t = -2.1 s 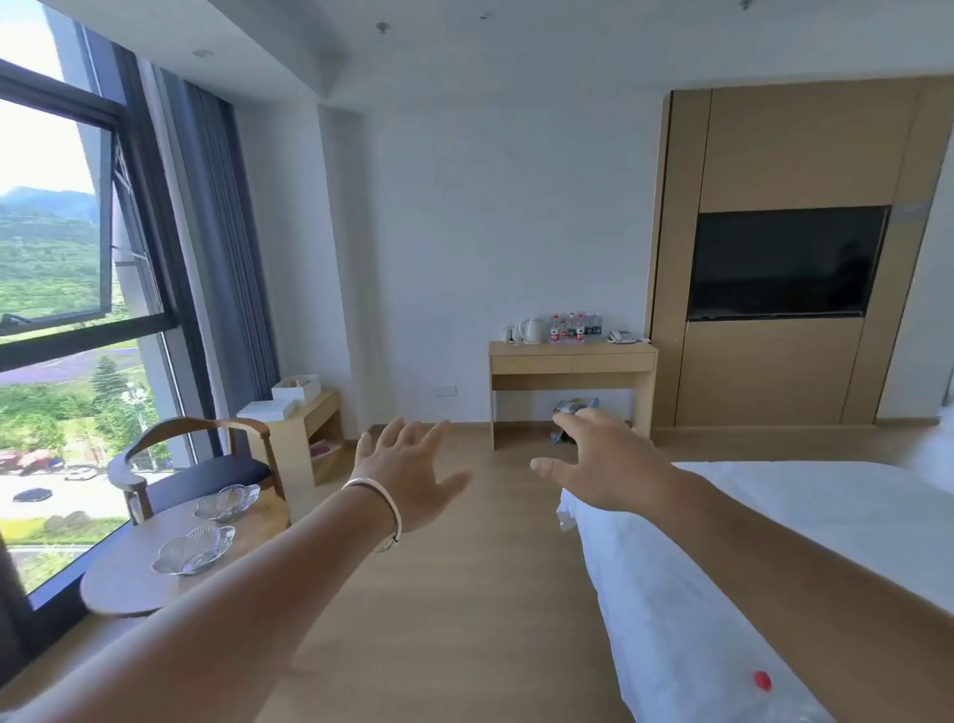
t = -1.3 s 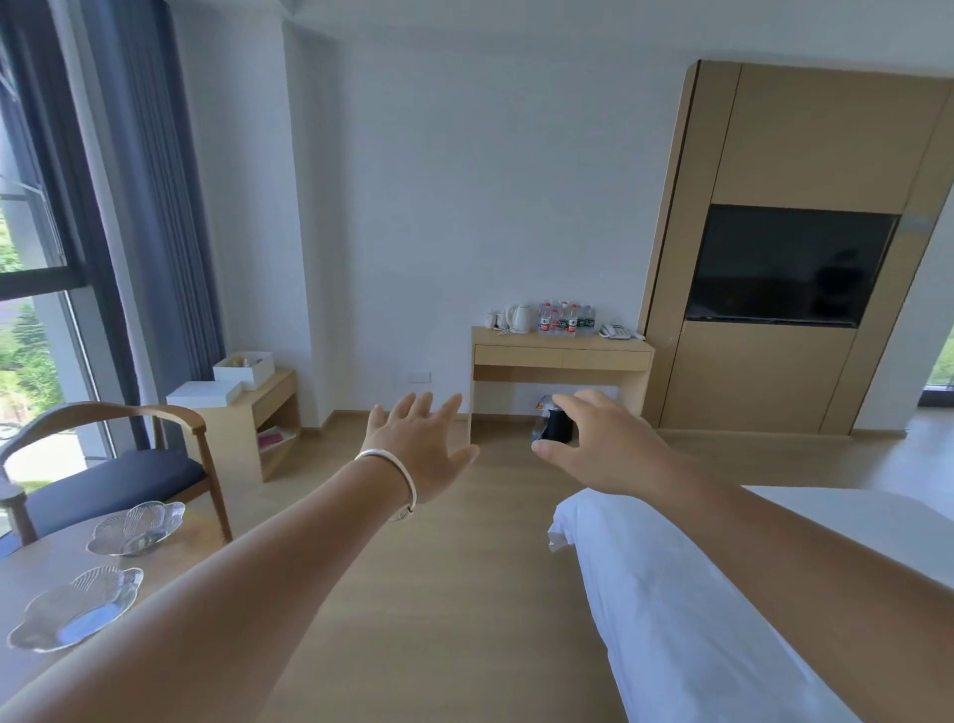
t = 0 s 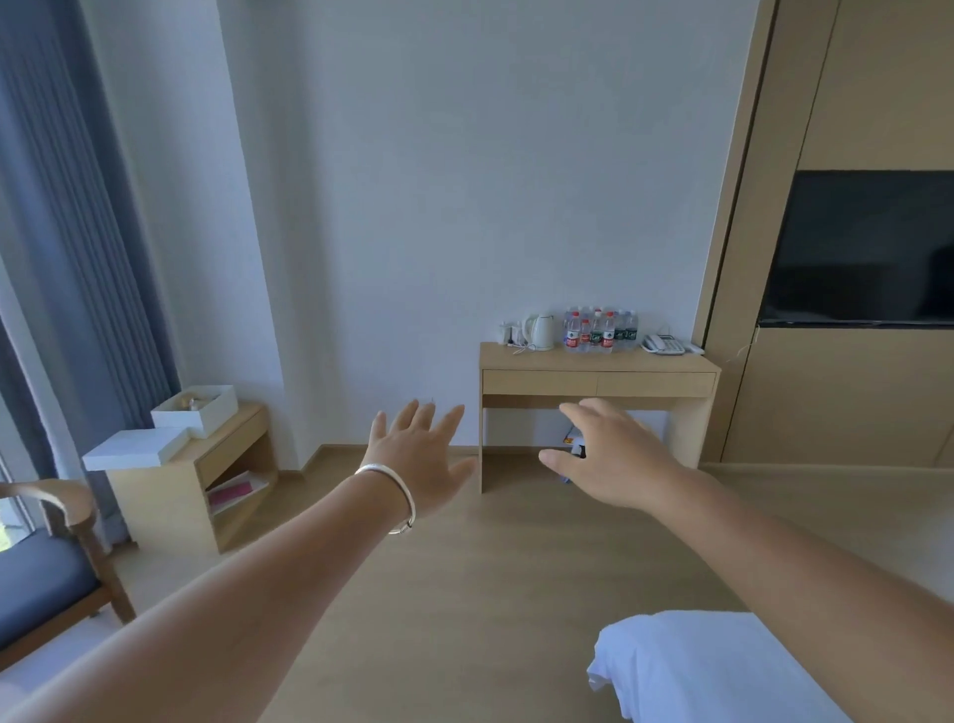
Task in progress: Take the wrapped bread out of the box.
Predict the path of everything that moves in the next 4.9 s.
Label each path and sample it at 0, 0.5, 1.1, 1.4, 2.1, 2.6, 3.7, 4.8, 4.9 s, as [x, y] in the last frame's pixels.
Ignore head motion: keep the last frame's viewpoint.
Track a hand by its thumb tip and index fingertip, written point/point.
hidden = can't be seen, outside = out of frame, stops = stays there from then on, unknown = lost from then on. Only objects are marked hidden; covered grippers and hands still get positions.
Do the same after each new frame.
left hand: [472, 452]/[457, 395] [461, 360]/[452, 326] [474, 321]/[464, 298] [489, 313]/[480, 293] [479, 295]/[473, 281] [461, 293]/[454, 282] [331, 307]/[311, 300] [242, 339]/[219, 337] [237, 337]/[215, 335]
right hand: [540, 446]/[563, 399] [502, 358]/[521, 333] [505, 313]/[515, 298] [512, 310]/[519, 297] [495, 291]/[502, 285] [472, 290]/[477, 283] [344, 299]/[336, 292] [256, 330]/[246, 327] [251, 331]/[242, 327]

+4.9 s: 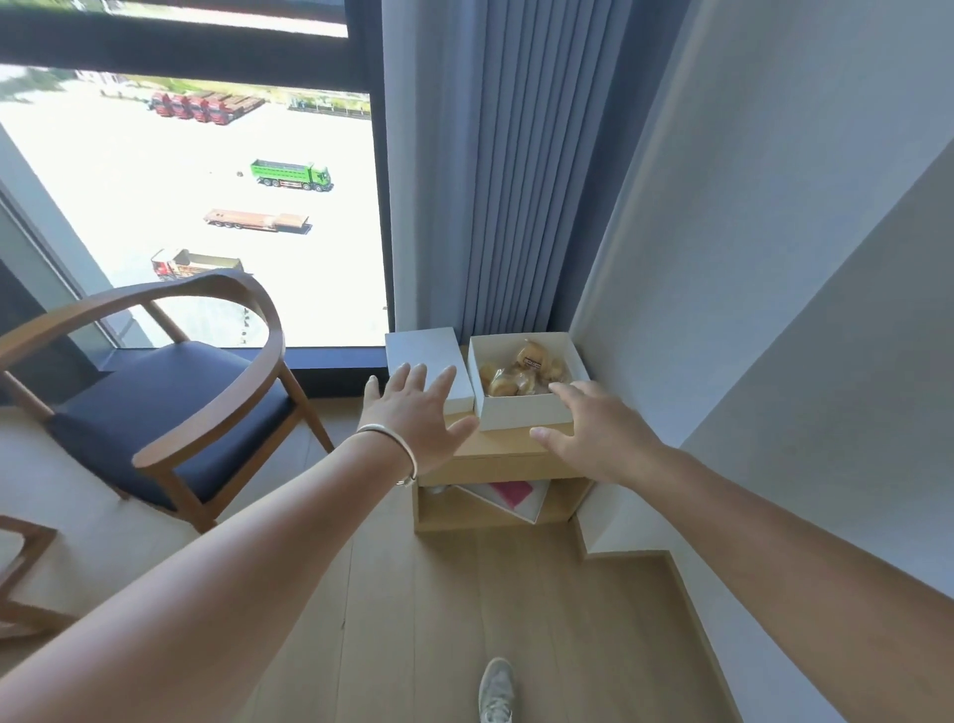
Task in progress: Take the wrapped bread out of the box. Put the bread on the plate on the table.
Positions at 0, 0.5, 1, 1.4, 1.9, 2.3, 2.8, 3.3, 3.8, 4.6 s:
wrapped golden bread: [502, 386] [502, 386] [502, 386] [502, 386] [502, 386] [508, 387] [508, 377] [467, 326] [335, 358] outside
wrapped yellow bread with pale label: hidden [521, 385] [521, 385] [521, 385] [521, 385] [514, 385] [518, 383] [502, 320] [374, 324] [29, 547]
left hand: [476, 412]/[452, 358] [526, 353]/[509, 317] [514, 335]/[506, 314] [509, 357]/[502, 341] [516, 374]/[505, 364] [505, 389]/[504, 374] [502, 381]/[505, 368] [460, 333]/[459, 320] [344, 366]/[318, 352] outside
right hand: [531, 424]/[551, 377] [567, 361]/[581, 336] [541, 344]/[557, 332] [528, 355]/[543, 348] [526, 382]/[522, 359] [524, 390]/[511, 372] [524, 383]/[518, 366] [501, 328]/[500, 305] [387, 333]/[362, 309] [69, 549]/outside

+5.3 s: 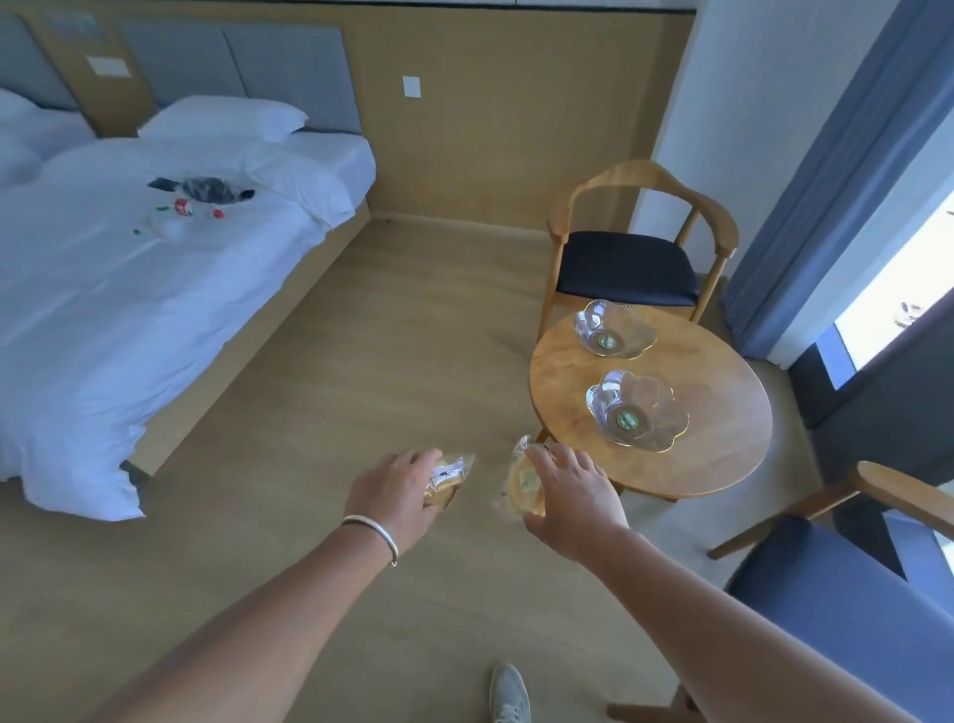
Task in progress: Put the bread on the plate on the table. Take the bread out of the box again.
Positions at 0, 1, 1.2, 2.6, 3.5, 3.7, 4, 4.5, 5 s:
wrapped golden bread: [443, 482] [432, 257] [448, 245] [592, 301] [603, 315] [608, 304] [601, 302] [601, 302] hidden
wrapped yellow bread with pale label: [523, 483] [484, 279] [496, 266] [593, 333] [599, 342] [605, 334] [603, 338] [603, 338] hidden
left hand: [427, 497]/[436, 455] [420, 263]/[428, 243] [439, 251]/[446, 231] [598, 299]/[611, 294] [606, 309]/[618, 313] [616, 304]/[637, 304] [666, 284]/[699, 282] [666, 311]/[713, 318] [522, 394]/[549, 415]
right hand: [525, 510]/[526, 446] [479, 285]/[488, 252] [489, 270]/[500, 242] [594, 323]/[613, 324] [594, 326]/[625, 330] [602, 320]/[638, 325] [646, 307]/[686, 316] [635, 333]/[665, 351] [478, 402]/[465, 436]

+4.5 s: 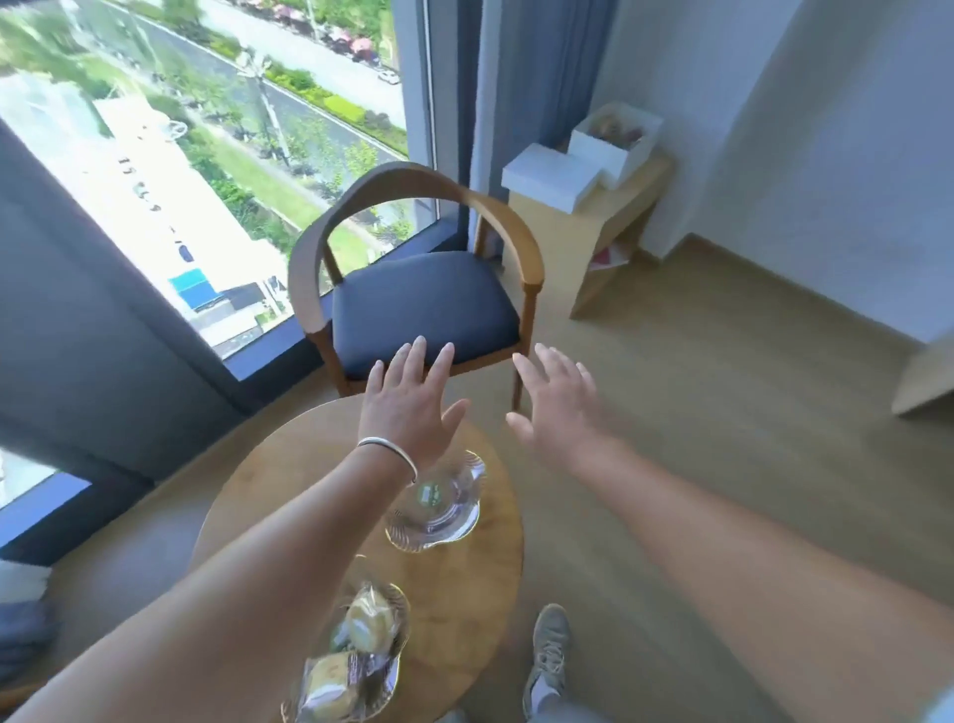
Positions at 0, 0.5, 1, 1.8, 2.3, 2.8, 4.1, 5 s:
wrapped bread with pale square label: hidden hidden hidden hidden hidden hidden [628, 83] [591, 144]
left hand: [463, 396]/[446, 341] [695, 377]/[695, 319] [780, 335]/[775, 281] [779, 197]/[774, 161] [807, 147]/[798, 119] [788, 107]/[776, 84] [635, 84]/[614, 76] [604, 148]/[584, 134]
right hand: [507, 407]/[519, 347] [738, 402]/[770, 352] [815, 361]/[846, 317] [813, 215]/[832, 185] [838, 157]/[852, 131] [816, 114]/[824, 91] [653, 75]/[640, 61] [608, 135]/[591, 111]

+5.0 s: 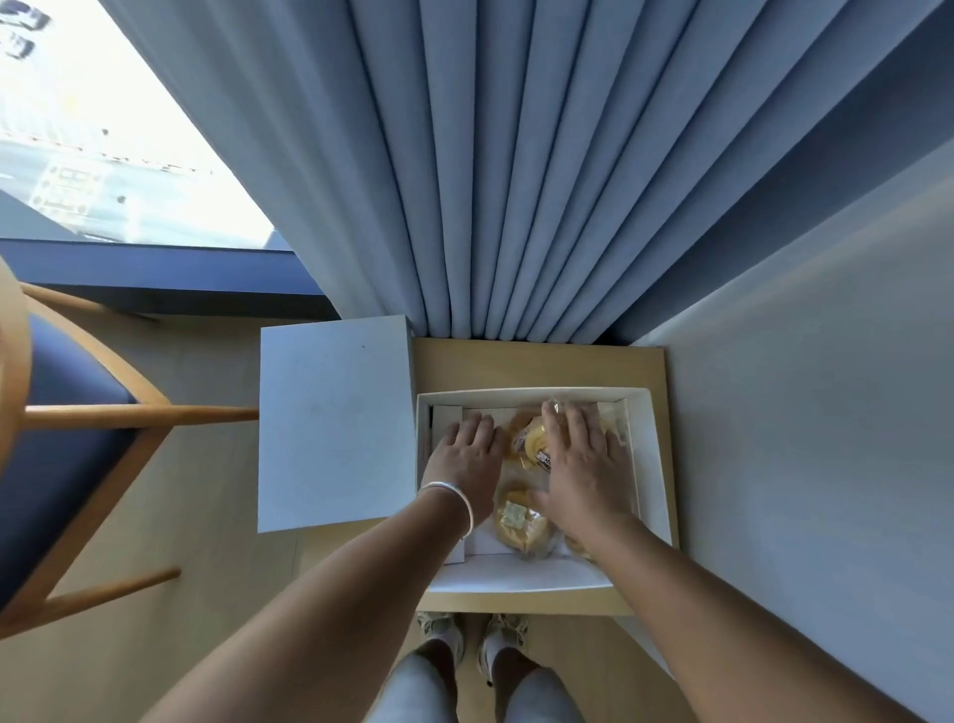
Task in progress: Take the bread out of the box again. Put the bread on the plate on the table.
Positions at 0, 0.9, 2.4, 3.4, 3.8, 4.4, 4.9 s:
wrapped bread with pale square label: [484, 452] [418, 460] hidden hidden hidden hidden outside
wrapped bread with brown label: [546, 443] [506, 411] outside hidden hidden outside outside
left hand: [494, 490]/[499, 418] [410, 478]/[413, 411] unknown
right hand: [525, 481]/[553, 395] [516, 436]/[502, 330] unknown

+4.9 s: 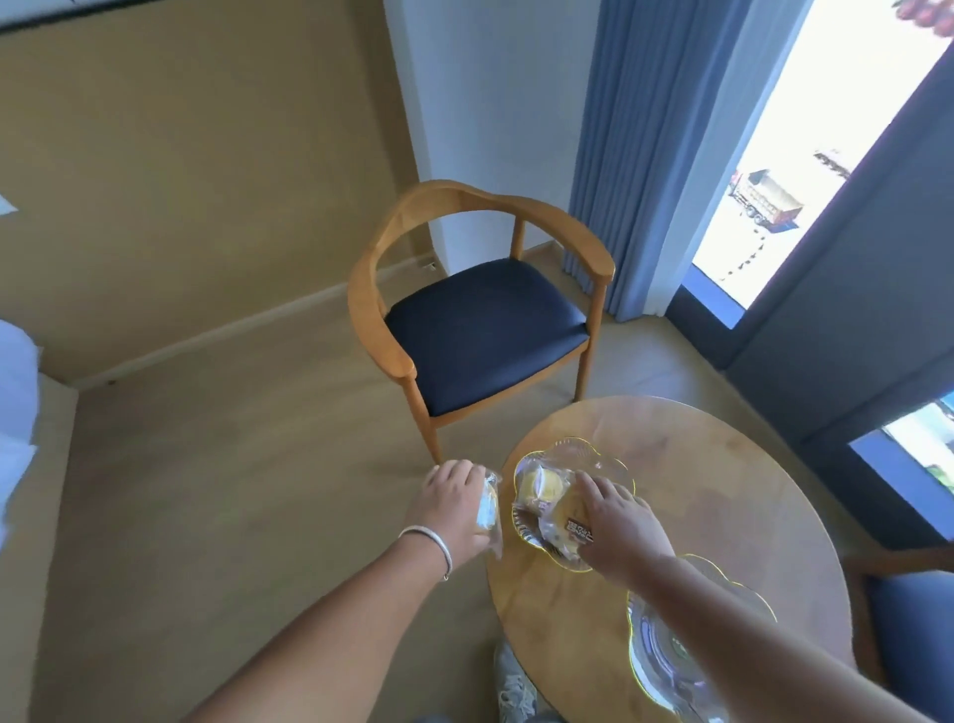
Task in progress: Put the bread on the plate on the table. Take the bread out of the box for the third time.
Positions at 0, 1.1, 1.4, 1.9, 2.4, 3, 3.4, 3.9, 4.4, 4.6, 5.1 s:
wrapped bread with pale square label: [486, 507] [599, 439] [600, 463] [606, 463] [605, 446] hidden hidden hidden hidden hidden hidden
wrapped bread with brown label: [572, 519] [629, 474] [621, 489] [617, 480] [631, 476] hidden hidden hidden hidden hidden hidden
left hand: [495, 538]/[482, 484] [589, 468]/[615, 420] [583, 485]/[619, 448] [583, 473]/[617, 457] [653, 431]/[694, 387] outside outside unknown
right hand: [576, 535]/[578, 464] [609, 488]/[658, 459] [597, 500]/[646, 473] [589, 488]/[634, 466] [679, 477]/[750, 466] outside outside unknown

